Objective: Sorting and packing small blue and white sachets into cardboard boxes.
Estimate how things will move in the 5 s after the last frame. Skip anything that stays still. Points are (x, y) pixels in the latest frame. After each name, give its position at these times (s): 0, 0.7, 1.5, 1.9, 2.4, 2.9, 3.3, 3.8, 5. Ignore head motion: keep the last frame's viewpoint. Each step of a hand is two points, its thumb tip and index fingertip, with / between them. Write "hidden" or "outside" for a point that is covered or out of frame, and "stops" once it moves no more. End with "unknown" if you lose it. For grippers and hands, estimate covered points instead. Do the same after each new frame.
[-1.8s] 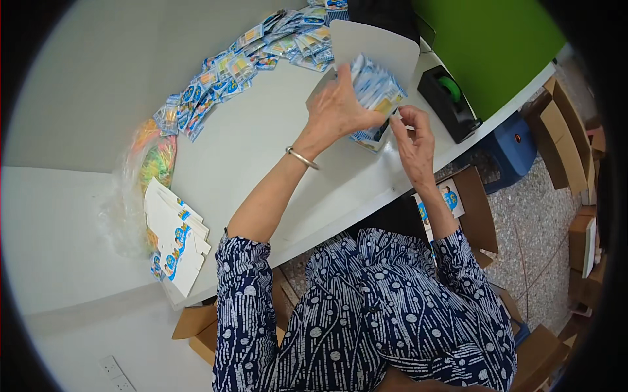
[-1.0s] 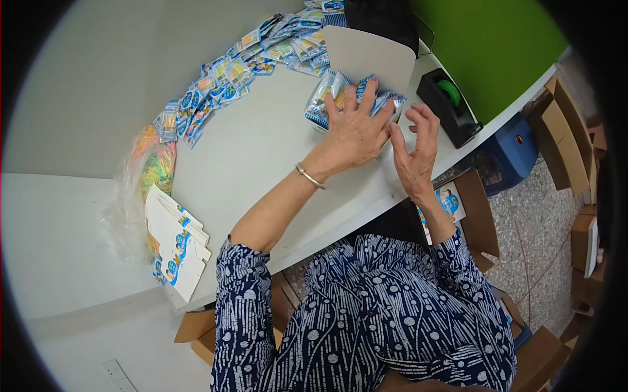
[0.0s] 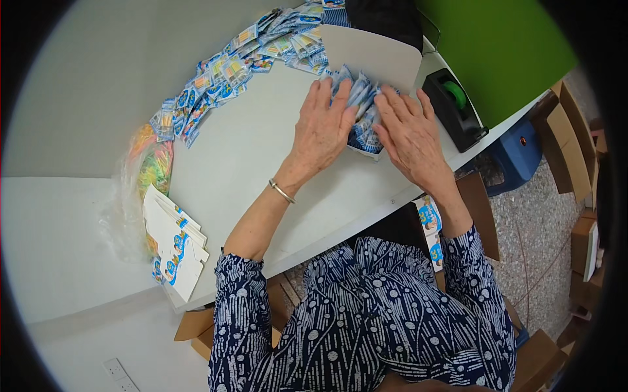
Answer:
white and blue cardboard box with lid: (361, 106) (365, 104) (365, 104) (367, 104) (365, 103) (362, 99) (359, 101) (373, 141) (376, 143)
bunch of blue and white sachets: (362, 110) (366, 106) (360, 109) (361, 109) (359, 110) (350, 109) (344, 113) (362, 149) (367, 152)
left hand: (354, 112)/(346, 85) (361, 116)/(353, 84) (369, 137)/(354, 100) (363, 120)/(347, 87) (367, 126)/(354, 97) (348, 118)/(343, 97) (305, 74)/(322, 75) (316, 122)/(340, 114) (329, 125)/(340, 113)
right hand: (382, 125)/(383, 100) (370, 154)/(382, 110) (362, 163)/(376, 106) (354, 171)/(368, 103) (358, 168)/(356, 92) (344, 160)/(340, 90) (341, 158)/(341, 106) (367, 205)/(358, 149) (363, 207)/(353, 148)

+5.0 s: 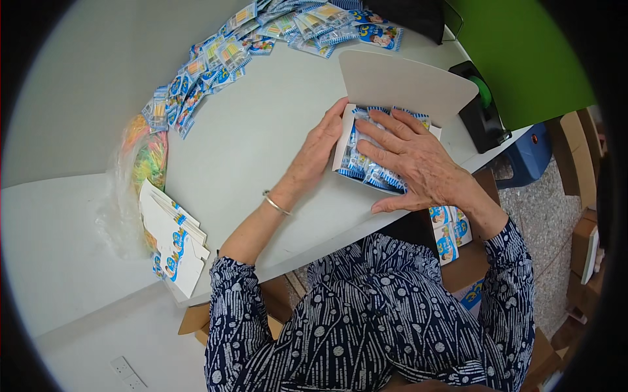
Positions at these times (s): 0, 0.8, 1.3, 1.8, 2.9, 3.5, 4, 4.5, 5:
white and blue cardboard box with lid: (390, 137) (390, 138) (389, 137) (391, 137) (385, 150) (383, 153) (381, 160) (373, 160) (371, 159)
bunch of blue and white sachets: (381, 149) (383, 148) (382, 149) (383, 148) (364, 176) hidden hidden hidden hidden
left hand: (338, 117)/(349, 101) (350, 123)/(347, 101) (349, 119)/(351, 105) (351, 116)/(345, 100) (408, 136)/(421, 121) (399, 134)/(418, 130) (377, 186)/(391, 135) (365, 197)/(396, 166) (372, 200)/(392, 163)
right hand: (375, 210)/(365, 144) (372, 209)/(358, 145) (369, 206)/(360, 132) (369, 206)/(361, 133) (373, 199)/(359, 151) (374, 240)/(363, 230) (391, 192)/(398, 118) (384, 202)/(396, 126) (381, 196)/(395, 135)

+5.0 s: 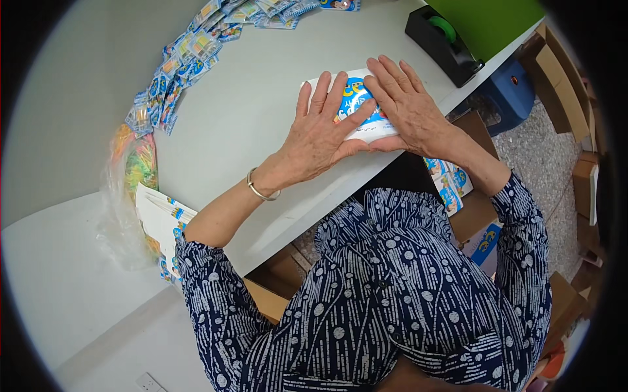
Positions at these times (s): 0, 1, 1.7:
white and blue cardboard box with lid: (352, 108) (352, 84) (351, 85)
left hand: (363, 148)/(374, 106) (363, 117)/(375, 90) (357, 119)/(374, 91)
right hand: (370, 142)/(370, 80) (382, 113)/(360, 64) (383, 111)/(361, 65)

